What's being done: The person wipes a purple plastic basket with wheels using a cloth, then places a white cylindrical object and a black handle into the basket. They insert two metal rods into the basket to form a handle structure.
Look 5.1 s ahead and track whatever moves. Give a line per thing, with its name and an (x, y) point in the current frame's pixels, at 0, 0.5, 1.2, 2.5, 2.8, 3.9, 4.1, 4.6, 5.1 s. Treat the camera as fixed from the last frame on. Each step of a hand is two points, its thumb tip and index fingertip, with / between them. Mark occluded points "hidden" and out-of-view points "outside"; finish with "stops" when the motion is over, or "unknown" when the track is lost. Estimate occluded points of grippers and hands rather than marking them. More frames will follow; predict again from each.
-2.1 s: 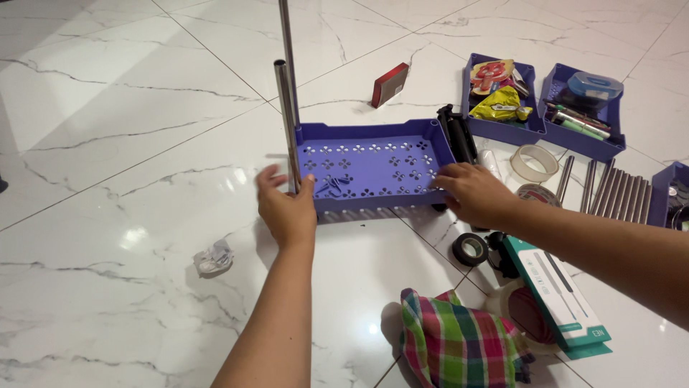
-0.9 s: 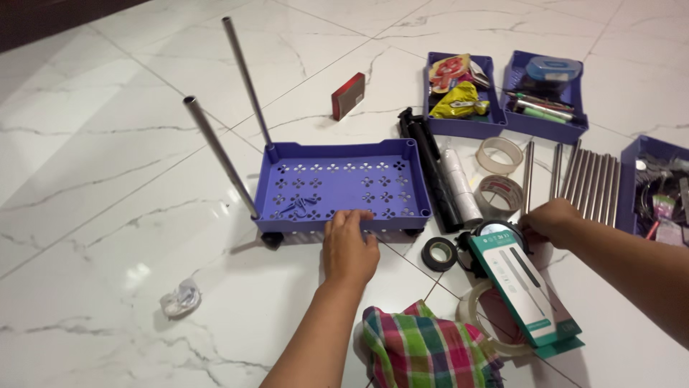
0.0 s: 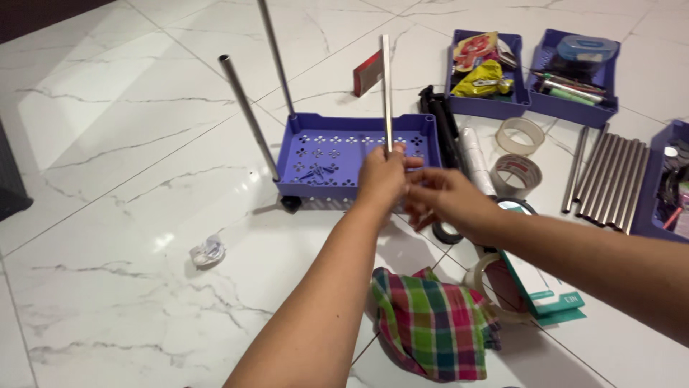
steel rod: (388, 108) (351, 132) (418, 159) (454, 100) (406, 123) (360, 152) (381, 136) (502, 109) (504, 105)
multicolored plaid cloth: (433, 323) (442, 241) (459, 160) (442, 165) (452, 193) (440, 300) (427, 288) stops
left hand: (400, 144)/(408, 150) (351, 168)/(358, 170) (416, 172)/(415, 183) (435, 190)/(443, 197) (391, 129)/(406, 141) (332, 63)/(339, 118) (374, 70)/(393, 111) (436, 179)/(431, 161) (431, 205)/(425, 183)
right hand: (407, 191)/(402, 193) (454, 200)/(437, 189) (449, 175)/(446, 144) (447, 132)/(443, 130) (433, 168)/(424, 160) (413, 281)/(409, 258) (413, 227)/(406, 199) (469, 156)/(466, 152) (468, 154)/(468, 149)

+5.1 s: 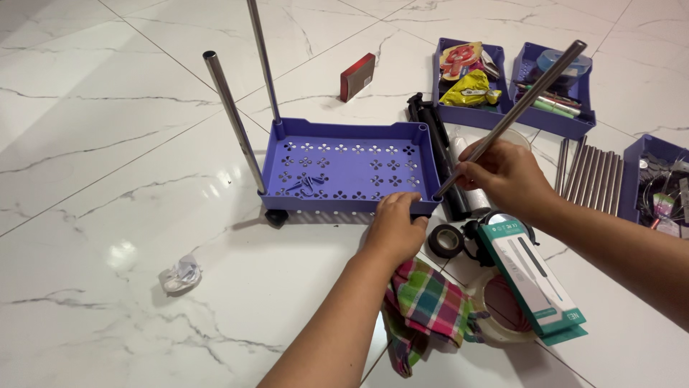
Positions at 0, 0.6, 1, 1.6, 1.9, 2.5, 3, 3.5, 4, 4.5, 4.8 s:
purple wheeled plastic basket: (350, 168) (348, 168) (348, 166) (335, 166) (351, 159) (373, 159) (380, 152) (387, 153) (375, 151) stops
steel rod: (508, 121) (486, 116) (492, 120) (453, 150) (403, 162) (316, 128) (324, 129) stops
steel rod: (560, 172) (560, 172) (560, 172) (560, 172) (560, 172) (560, 172) (569, 174) (567, 171) (530, 119) (411, 142) (386, 145)
multicolored plaid cloth: (427, 308) (427, 308) (427, 308) (427, 308) (427, 308) (427, 308) (427, 308) (427, 308) (427, 308) (408, 308) (480, 197)
left hand: (424, 220)/(416, 196) (424, 221)/(416, 196) (424, 222)/(415, 196) (430, 208)/(418, 204) (394, 213)/(390, 219) (333, 197)/(316, 177) (389, 215)/(386, 203) (406, 208)/(409, 199) (431, 170)/(423, 165) (387, 165)/(399, 172) (389, 170)/(394, 176)
right hand: (463, 168)/(462, 163) (454, 171)/(448, 166) (455, 176)/(451, 169) (443, 202)/(416, 185) (446, 209)/(411, 191) (494, 196)/(481, 186) (554, 211)/(560, 213) (548, 223)/(554, 222) (495, 185)/(488, 180) (423, 316)/(388, 268) (510, 170)/(499, 159)

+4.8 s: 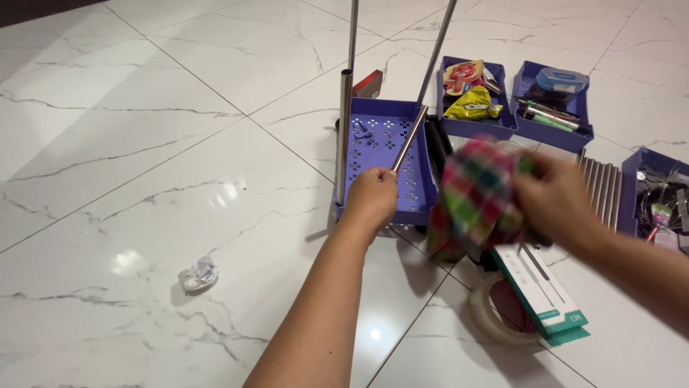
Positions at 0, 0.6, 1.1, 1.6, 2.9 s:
steel rod: (406, 145) (464, 177) (472, 174) (459, 157) (414, 179)
multicolored plaid cloth: (479, 199) (488, 177) (504, 157) (507, 150) (438, 255)
teal and white package: (541, 287) (541, 287) (541, 287) (521, 273) (544, 276)
left hand: (394, 174)/(398, 180) (452, 178)/(442, 197) (454, 177)/(465, 197) (449, 174)/(459, 199) (399, 133)/(421, 155)
right hand: (507, 173)/(496, 163) (476, 191)/(474, 152) (488, 160)/(493, 130) (525, 111)/(496, 117) (419, 227)/(400, 231)

